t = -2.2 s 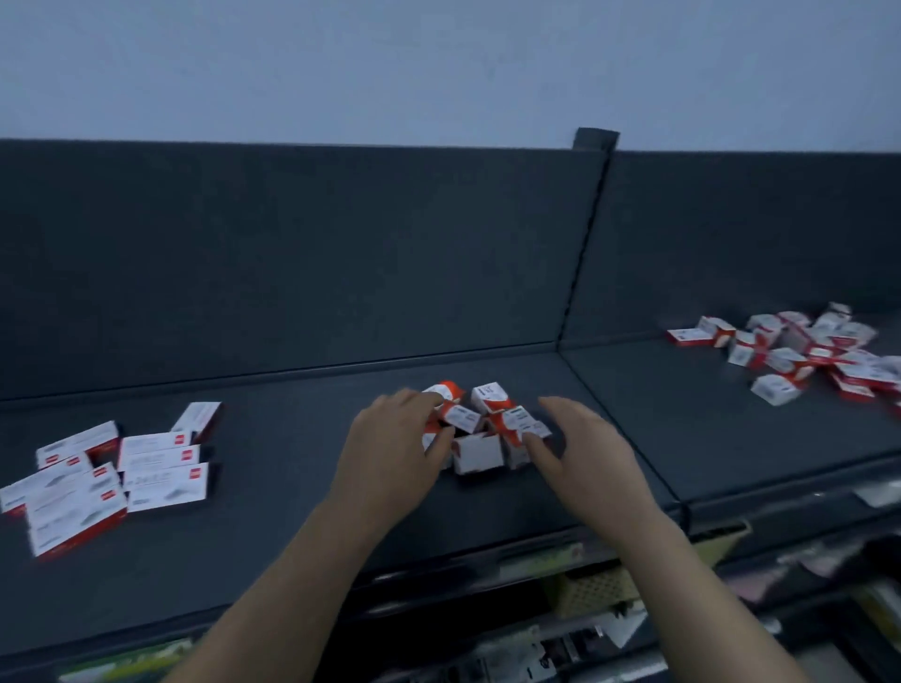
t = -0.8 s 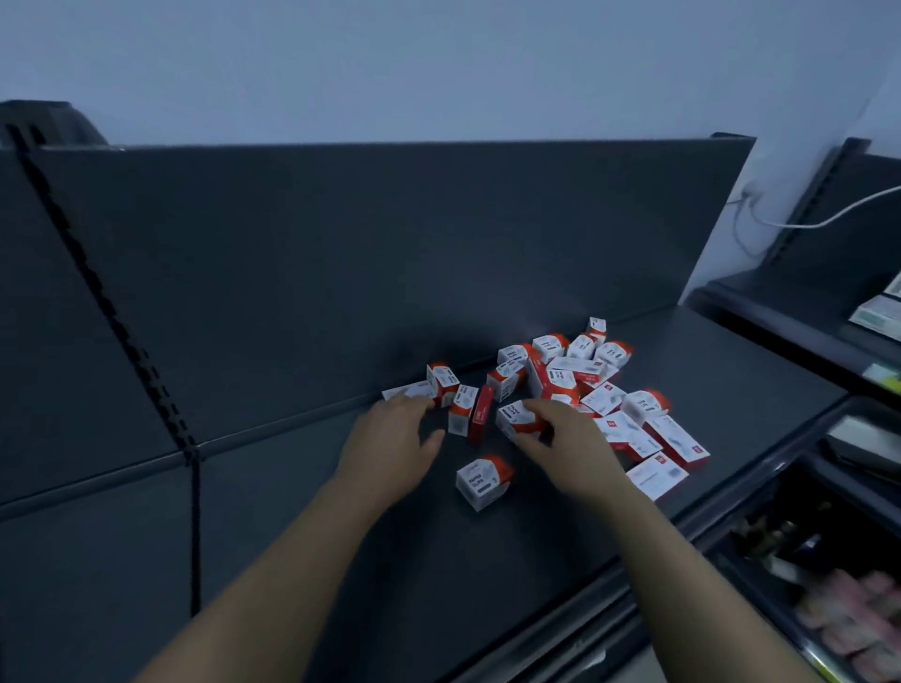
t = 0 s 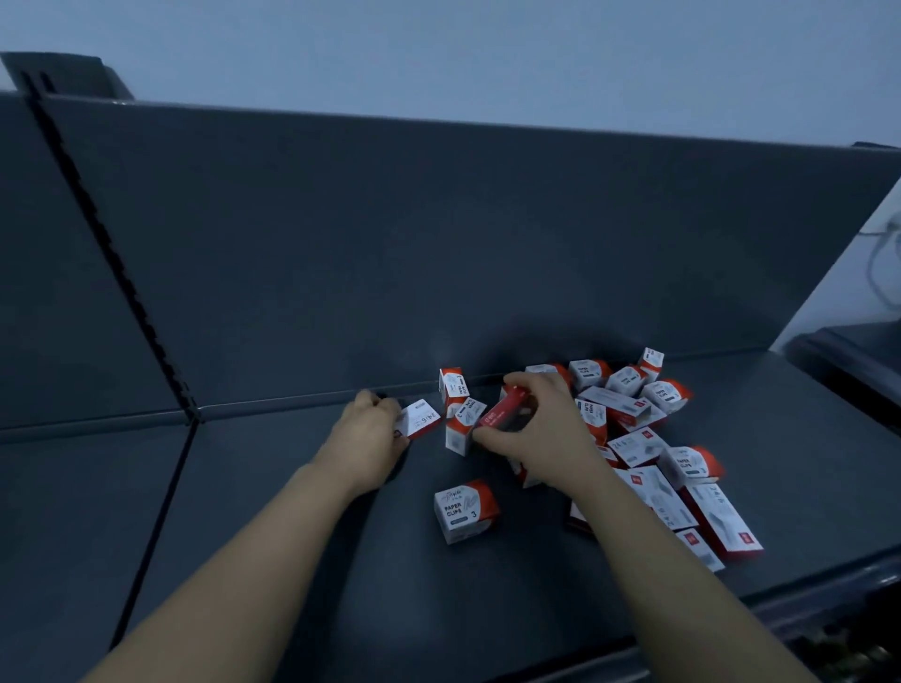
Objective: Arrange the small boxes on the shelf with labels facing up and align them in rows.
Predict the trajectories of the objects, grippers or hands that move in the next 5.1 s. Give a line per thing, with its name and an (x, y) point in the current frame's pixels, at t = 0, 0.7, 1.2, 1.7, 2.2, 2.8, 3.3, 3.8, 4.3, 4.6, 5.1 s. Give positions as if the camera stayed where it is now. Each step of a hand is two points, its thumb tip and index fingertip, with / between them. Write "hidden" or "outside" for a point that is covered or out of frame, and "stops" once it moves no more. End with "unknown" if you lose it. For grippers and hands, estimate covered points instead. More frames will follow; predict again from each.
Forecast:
flat white and red staple box: (417, 418) (61, 500) outside outside outside outside outside stops
flat white and red staple box: (504, 410) (189, 469) outside outside outside outside stops
small orange and white paper clip box: (465, 511) (465, 511) (465, 511) (465, 511) (465, 511) (465, 511) (465, 511) (465, 511) (465, 511) (462, 508) (491, 503)
left hand: (406, 434)/(398, 414) (13, 544)/(9, 489) outside outside outside outside outside outside (313, 490)/(326, 442) (398, 440)/(404, 407) (467, 433)/(460, 422)
right hand: (475, 432)/(503, 371) (120, 494)/(175, 454) outside outside outside outside outside (194, 658)/(259, 575) (443, 560)/(476, 511) (424, 508)/(480, 468) (461, 513)/(497, 461)

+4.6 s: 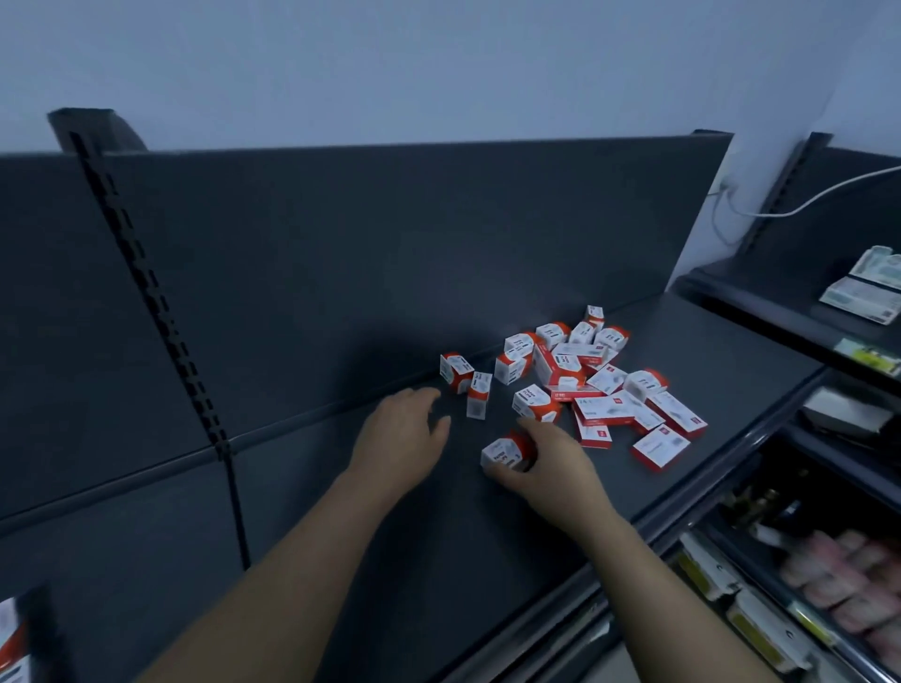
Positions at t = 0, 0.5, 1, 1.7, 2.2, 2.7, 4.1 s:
small orange and white paper clip box: (479, 394) (480, 388) (355, 484) outside outside hidden hidden
small orange and white paper clip box: (505, 455) (524, 446) (444, 461) outside (65, 671) (50, 665) (50, 665)
left hand: (447, 412)/(438, 387) (489, 397)/(478, 391) (350, 486)/(337, 455) outside outside outside (474, 379)/(460, 341)
right hand: (485, 458)/(511, 419) (510, 456)/(519, 413) (442, 490)/(429, 440) outside/(76, 658) outside/(86, 590) outside/(121, 581) (536, 421)/(525, 388)

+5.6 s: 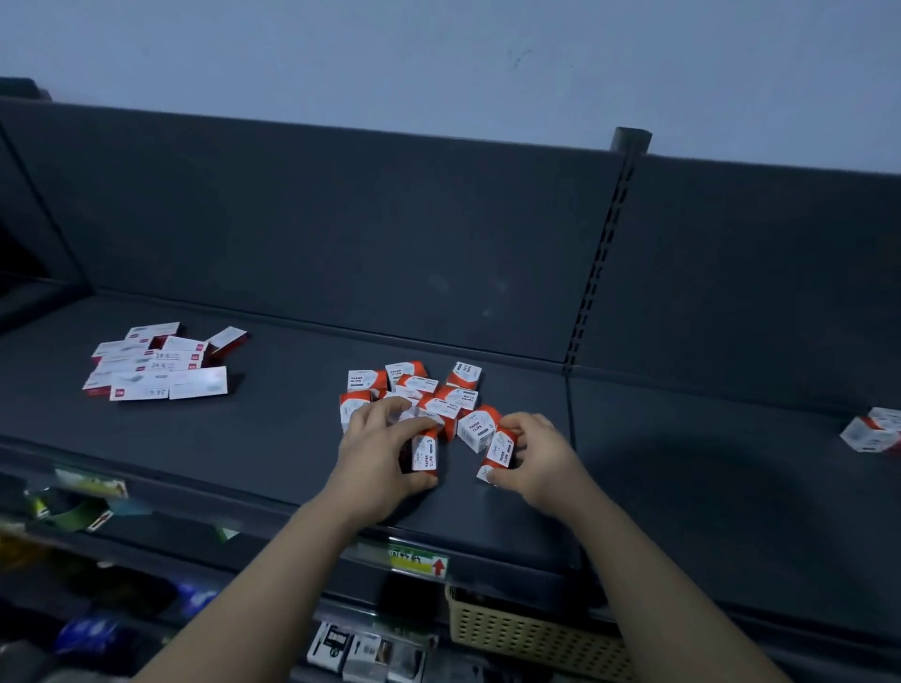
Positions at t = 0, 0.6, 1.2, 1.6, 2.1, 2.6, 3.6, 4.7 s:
small orange and white paper clip box: (424, 451) (448, 446) (475, 441) hidden hidden hidden hidden hidden
small orange and white paper clip box: (497, 455) (480, 432) stops
small orange and white paper clip box: (867, 435) (867, 435) (867, 435) (867, 435) (877, 435) (857, 414) (445, 437) hidden
small orange and white paper clip box: outside outside outside outside outside outside (587, 469) (470, 452)
left hand: (440, 476)/(438, 415) (453, 415)/(452, 385) (764, 421)/(751, 391) (891, 440)/(873, 407) (899, 431)/(871, 414) (872, 411)/(866, 398) (491, 458)/(474, 445) (458, 413)/(456, 384)
right hand: (481, 473)/(494, 423) (519, 436)/(537, 406) (867, 485)/(870, 446) outside outside outside (575, 503)/(576, 452) (547, 450)/(565, 415)

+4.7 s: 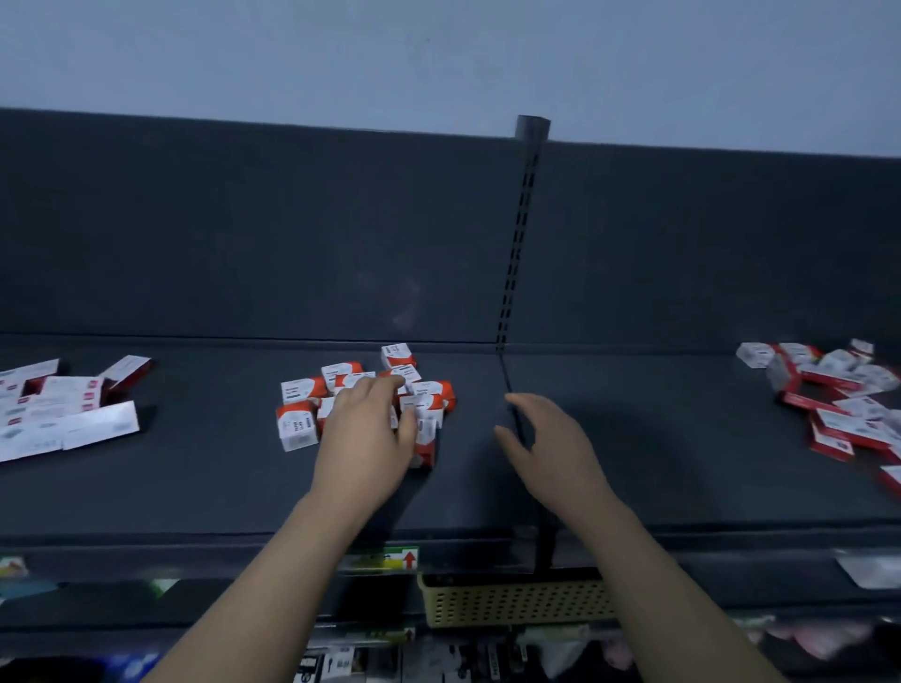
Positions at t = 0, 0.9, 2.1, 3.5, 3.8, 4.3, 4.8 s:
flat white and red staple box: (814, 403) (814, 403) (641, 393) (57, 391) (84, 371) (85, 362) (76, 373)
flat white and red staple box: (850, 427) (850, 427) (697, 387) (164, 377) (153, 375) (148, 384) (148, 384)
left hand: (409, 405)/(401, 377) (777, 400)/(762, 373) (630, 384)/(635, 376) (60, 398)/(30, 374) (73, 379)/(58, 359) (71, 356)/(70, 343) (209, 361)/(216, 338)
right hand: (497, 425)/(508, 390) (889, 445)/(883, 417) (708, 400)/(704, 374) (174, 388)/(168, 369) (154, 389)/(161, 374) (159, 365)/(185, 345) (289, 367)/(311, 336)

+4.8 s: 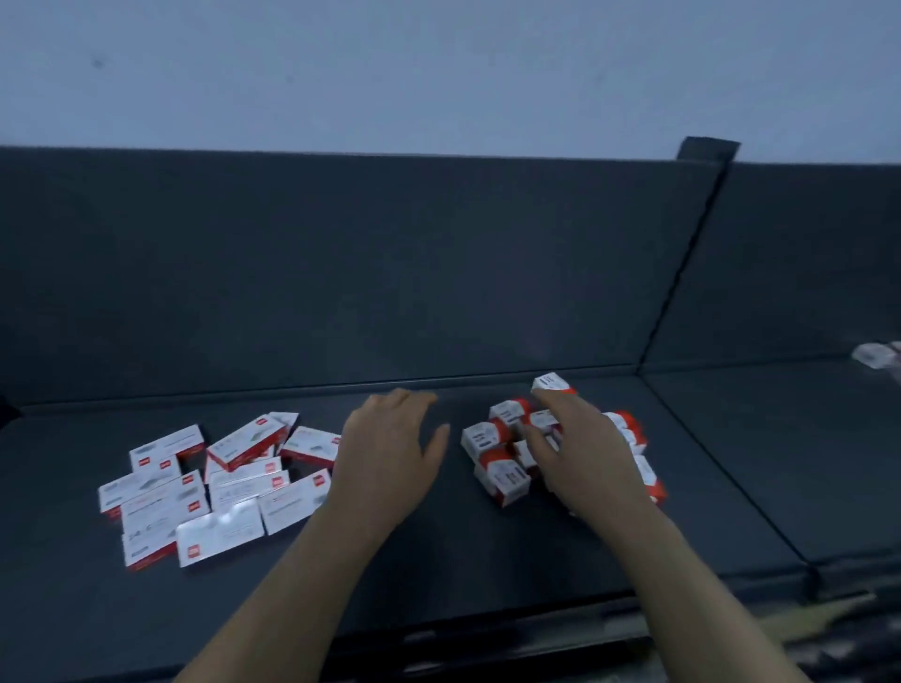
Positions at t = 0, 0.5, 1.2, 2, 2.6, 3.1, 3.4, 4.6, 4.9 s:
flat white and red staple box: outside outside outside outside (864, 429) (643, 506) (483, 547) (231, 461) (249, 464)
flat white and red staple box: outside outside outside outside outside (704, 455) (576, 468) (313, 440) (314, 440)
left hand: (445, 421)/(432, 393) (777, 434)/(749, 400) outside outside outside/(844, 395) (701, 524)/(617, 455) (538, 561)/(457, 497) (260, 456)/(202, 444) (252, 448)/(224, 423)
right hand: (528, 420)/(532, 381) (874, 459)/(879, 414) outside outside outside (721, 461)/(691, 442) (588, 484)/(569, 456) (306, 456)/(318, 439) (349, 436)/(355, 404)

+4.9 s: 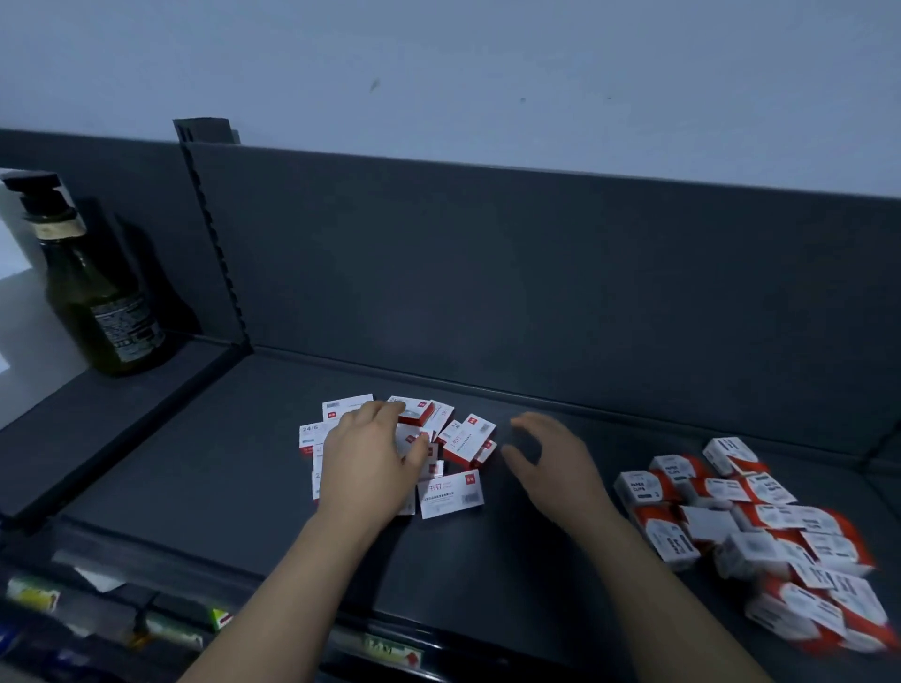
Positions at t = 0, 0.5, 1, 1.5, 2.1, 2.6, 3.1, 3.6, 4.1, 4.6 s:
flat white and red staple box: (412, 444) (390, 441) (390, 441) (390, 441) (390, 441) (390, 441) (390, 441) (390, 441) (390, 441) hidden
flat white and red staple box: outside outside outside outside outside outside outside outside (610, 553) (441, 449)
flat white and red staple box: outside outside outside outside outside outside outside outside (754, 536) (555, 439)
left hand: (423, 431)/(402, 402) (643, 484)/(625, 446) outside outside outside outside outside outside (641, 577)/(603, 523) (459, 454)/(420, 431)
right hand: (505, 445)/(513, 415) (751, 516)/(743, 468) outside outside outside outside outside outside (768, 552)/(747, 497) (564, 454)/(559, 435)

